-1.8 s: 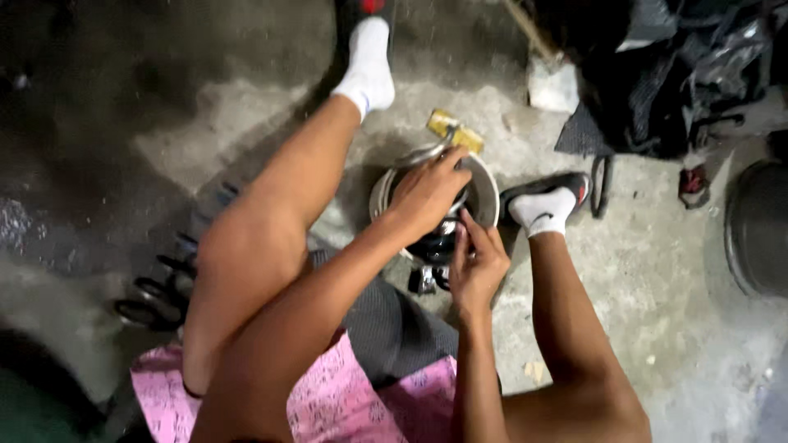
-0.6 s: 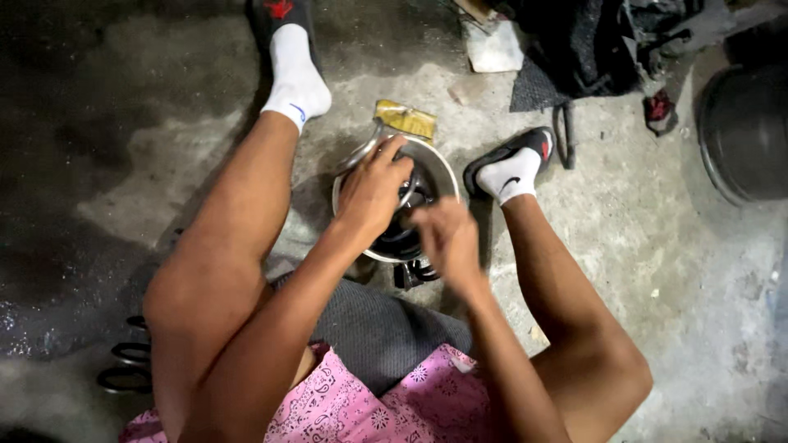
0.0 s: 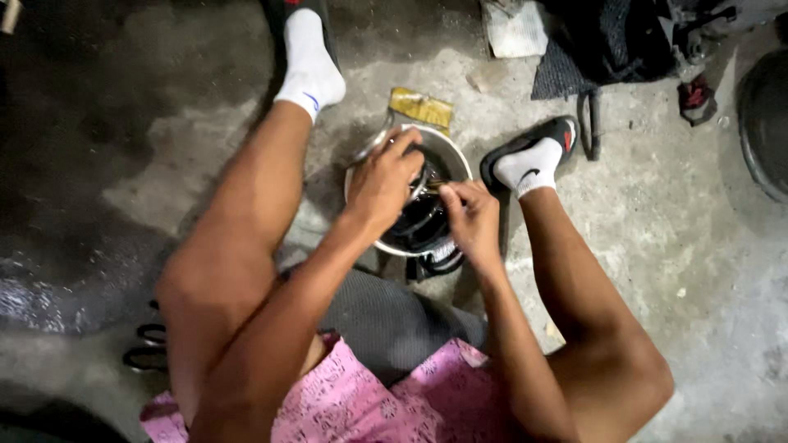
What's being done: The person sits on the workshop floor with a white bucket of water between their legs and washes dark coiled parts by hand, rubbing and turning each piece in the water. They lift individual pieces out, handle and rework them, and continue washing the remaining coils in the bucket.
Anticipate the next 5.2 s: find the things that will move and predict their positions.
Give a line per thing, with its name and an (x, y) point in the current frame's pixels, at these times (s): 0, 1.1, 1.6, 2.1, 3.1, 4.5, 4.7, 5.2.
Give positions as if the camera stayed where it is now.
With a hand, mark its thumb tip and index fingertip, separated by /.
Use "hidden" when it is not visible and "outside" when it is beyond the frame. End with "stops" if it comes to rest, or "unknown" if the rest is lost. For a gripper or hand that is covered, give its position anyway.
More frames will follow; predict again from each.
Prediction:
left hand: (410, 171)/(412, 170) (401, 174)/(402, 174) (389, 179)/(396, 178) (392, 177)/(399, 177) (391, 167)/(398, 169) (388, 175)/(399, 172) stops
right hand: (442, 190)/(442, 195) (429, 207)/(432, 193) (420, 211)/(425, 206) (404, 225)/(410, 223) (399, 232)/(402, 222) (426, 189)/(432, 195) (442, 201)/(445, 204) (418, 210)/(425, 190)

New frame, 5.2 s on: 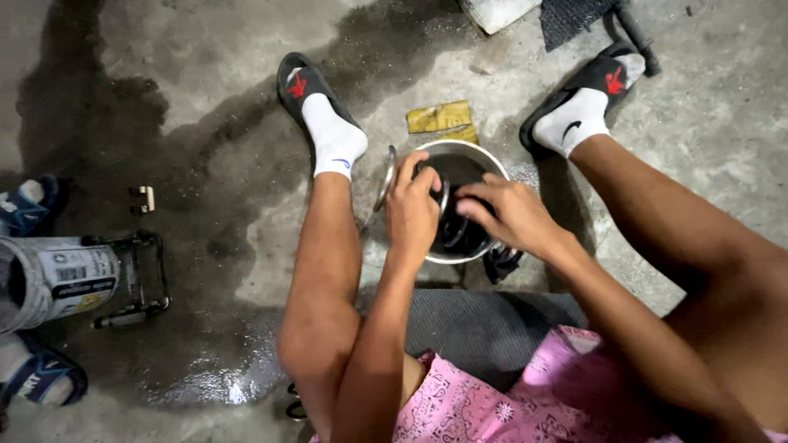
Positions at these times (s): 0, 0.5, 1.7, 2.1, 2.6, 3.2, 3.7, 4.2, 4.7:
left hand: (423, 193)/(430, 186) (422, 195)/(429, 190) (417, 200)/(425, 192) (418, 197)/(426, 190) (417, 199)/(428, 192) (415, 194)/(427, 187) (412, 198)/(426, 190) (410, 198)/(424, 190) (405, 198)/(421, 191)
right hand: (463, 213)/(464, 192) (481, 239)/(450, 217) (482, 248)/(447, 229) (501, 223)/(472, 198) (487, 244)/(455, 229) (510, 183)/(491, 166) (471, 187)/(471, 176) (453, 172)/(454, 167) (445, 164)/(438, 184)

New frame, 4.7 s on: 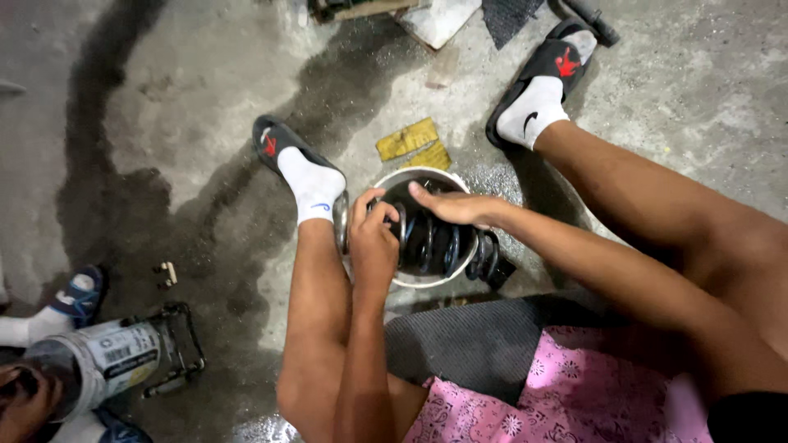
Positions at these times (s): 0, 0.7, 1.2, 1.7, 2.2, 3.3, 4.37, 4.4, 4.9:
black coil spring: (409, 236) (406, 231) (407, 236) (404, 233) (403, 236) (401, 235) (421, 216) (423, 216) (413, 215)
left hand: (379, 228)/(391, 219) (383, 219)/(393, 212) (383, 223)/(393, 215) (379, 222)/(389, 205) (380, 222)/(391, 205) (377, 224)/(388, 212) (444, 199)/(443, 181) (442, 199)/(442, 183) (442, 206)/(452, 198)
right hand: (415, 184)/(421, 201) (454, 291)/(423, 260) (452, 221)/(436, 208) (452, 269)/(430, 261) (459, 240)/(430, 225) (463, 264)/(434, 255) (472, 186)/(465, 160) (472, 187)/(465, 160) (503, 220)/(484, 177)

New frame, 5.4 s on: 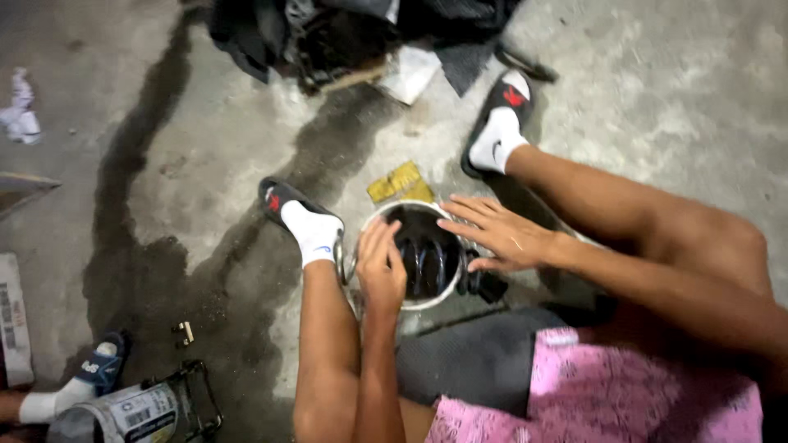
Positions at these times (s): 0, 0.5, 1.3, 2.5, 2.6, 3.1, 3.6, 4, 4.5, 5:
left hand: (387, 240)/(393, 223) (410, 240)/(413, 227) (398, 236)/(398, 230) (395, 236)/(395, 232) (397, 238)/(396, 232) (395, 245)/(398, 235) stops
right hand: (470, 267)/(441, 225) (460, 226)/(443, 213) (453, 228)/(446, 223) (447, 249)/(418, 242) (451, 259)/(419, 254) (452, 267)/(417, 260) (463, 229)/(432, 217) (454, 258)/(424, 252) (457, 227)/(420, 219) (438, 241)/(425, 225)

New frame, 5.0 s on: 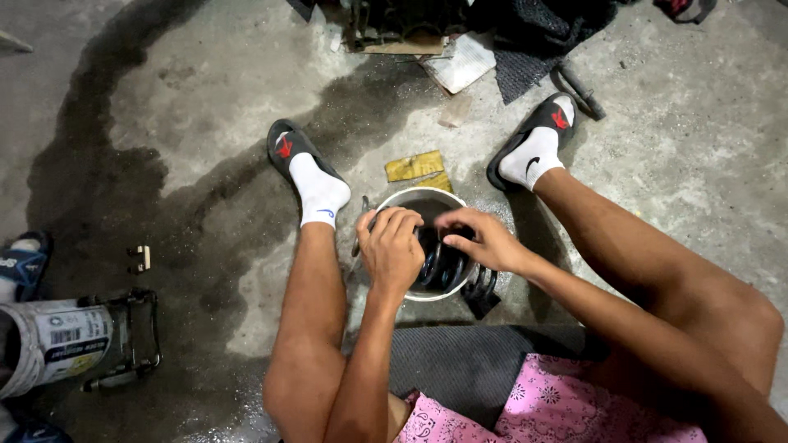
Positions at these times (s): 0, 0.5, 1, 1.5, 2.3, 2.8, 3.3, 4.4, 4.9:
left hand: (411, 233)/(419, 224) (407, 234)/(414, 223) (397, 237)/(387, 200) (396, 218)/(385, 201) (388, 220)/(391, 199) (389, 219)/(391, 195) (390, 209)/(390, 194) (391, 210)/(396, 194) (396, 204)/(395, 192)
right hand: (449, 241)/(441, 221) (430, 226)/(437, 225) (433, 240)/(445, 228) (428, 248)/(444, 247) (429, 249)/(446, 254) (435, 246)/(445, 246) (439, 243)/(458, 250) (429, 249)/(445, 252) (442, 230)/(452, 234)

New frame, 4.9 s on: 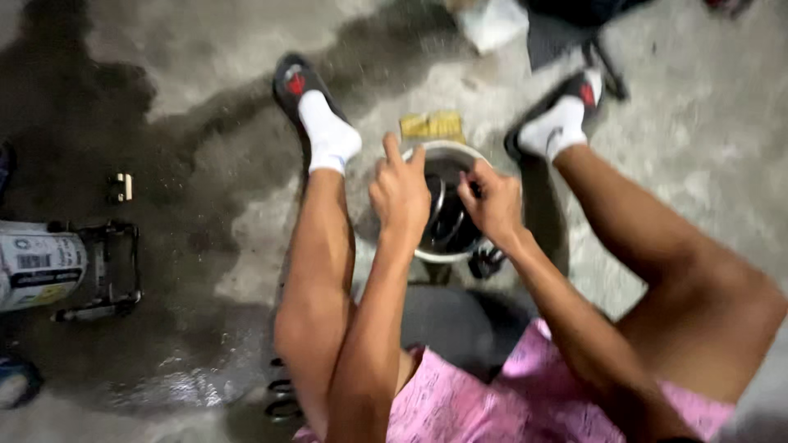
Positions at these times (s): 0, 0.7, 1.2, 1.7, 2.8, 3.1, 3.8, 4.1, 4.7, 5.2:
left hand: (415, 160)/(416, 147) (409, 183)/(417, 156) (409, 180)/(417, 160) (412, 178)/(419, 157) (413, 165)/(416, 144) (413, 177)/(415, 153) (407, 185)/(417, 164) (408, 181)/(418, 159) (412, 177)/(422, 151) (399, 190)/(412, 168)
right hand: (459, 194)/(469, 198) (454, 193)/(460, 189) (460, 196)/(466, 197) (462, 189)/(472, 186) (460, 205)/(470, 203) (484, 186)/(482, 181) (455, 196)/(463, 187) (467, 185)/(467, 184) (481, 183)/(469, 176) (458, 225)/(452, 219)

